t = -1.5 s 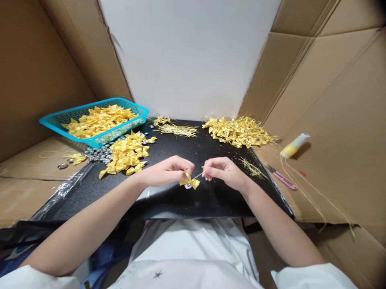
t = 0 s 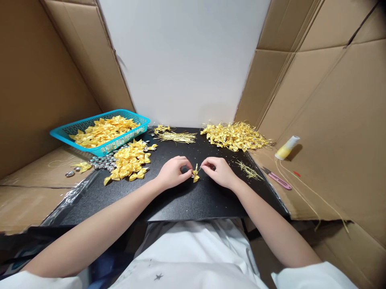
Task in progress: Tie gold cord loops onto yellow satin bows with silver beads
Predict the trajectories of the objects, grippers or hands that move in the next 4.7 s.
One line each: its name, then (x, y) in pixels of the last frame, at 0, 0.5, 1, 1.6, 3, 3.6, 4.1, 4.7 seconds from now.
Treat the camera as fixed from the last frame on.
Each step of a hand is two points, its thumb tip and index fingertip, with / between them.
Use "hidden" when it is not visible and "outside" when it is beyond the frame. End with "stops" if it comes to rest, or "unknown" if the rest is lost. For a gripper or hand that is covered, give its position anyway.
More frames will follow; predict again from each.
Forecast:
yellow satin bow with silver bead and gold cord: (195, 175) (200, 174) (197, 171) (193, 170) (194, 183) stops
pink thread snips: (277, 179) (277, 179) (277, 179) (277, 179) (271, 176) (265, 169) (215, 177) (211, 176)
left hand: (191, 171)/(191, 173) (201, 168)/(203, 167) (195, 164)/(199, 157) (189, 161)/(191, 160) (205, 176)/(201, 180) stops
right hand: (203, 167)/(202, 171) (201, 169)/(200, 173) (204, 163)/(203, 166) (204, 166)/(203, 168) (267, 176)/(269, 177) (267, 169)/(265, 174) (211, 181)/(220, 187) (207, 179)/(217, 186)

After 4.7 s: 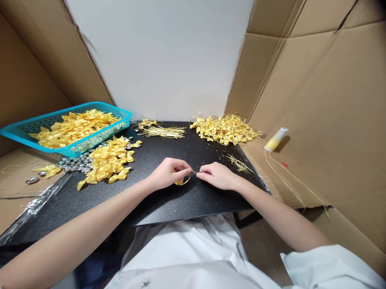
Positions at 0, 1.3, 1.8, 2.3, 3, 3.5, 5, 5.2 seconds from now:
yellow satin bow with silver bead and gold cord: (180, 181) (172, 175) (172, 174) (173, 175) (172, 175) (173, 175) stops
pink thread snips: (200, 173) (267, 169) stops
left hand: (194, 171)/(191, 175) (183, 165)/(181, 169) (183, 165)/(181, 169) (183, 165)/(181, 169) (183, 165)/(181, 169) (184, 164)/(183, 168) (184, 156)/(184, 161) (183, 155)/(186, 159)
right hand: (197, 176)/(207, 182) (186, 175)/(189, 174) (190, 163)/(193, 165) (208, 143)/(213, 148) (211, 147)/(213, 144) (209, 151)/(207, 148) (193, 163)/(197, 159) (196, 161)/(196, 158)

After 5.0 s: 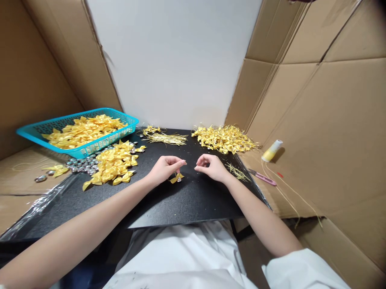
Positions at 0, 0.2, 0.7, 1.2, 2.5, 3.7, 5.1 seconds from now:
left hand: (187, 162)/(185, 167) (186, 161)/(188, 165) (186, 161)/(185, 162) (186, 162)/(185, 164) (186, 162)/(184, 166) (187, 162)/(186, 165) (177, 171)/(174, 173)
right hand: (195, 169)/(198, 166) (197, 167)/(197, 165) (202, 163)/(199, 159) (254, 148)/(255, 149) (260, 157)/(257, 157) (267, 152)/(266, 150) (177, 174)/(179, 174)

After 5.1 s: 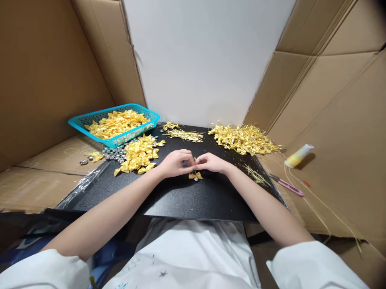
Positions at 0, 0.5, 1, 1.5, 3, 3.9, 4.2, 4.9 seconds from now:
yellow satin bow with silver bead and gold cord: (195, 176) (193, 164) (196, 163) (199, 170) (198, 173) (200, 169) (201, 169) (201, 172)
left hand: (195, 167)/(191, 168) (191, 161)/(184, 165) (197, 168)/(200, 166) (203, 169)/(200, 171) (202, 170)/(198, 172) (202, 168)/(201, 168) (201, 168)/(199, 170) (200, 172)/(197, 173)
right hand: (194, 170)/(195, 170) (200, 168)/(200, 168) (200, 168)/(199, 168) (200, 166)/(199, 167) (202, 164)/(202, 167) (201, 166)/(202, 171) stops

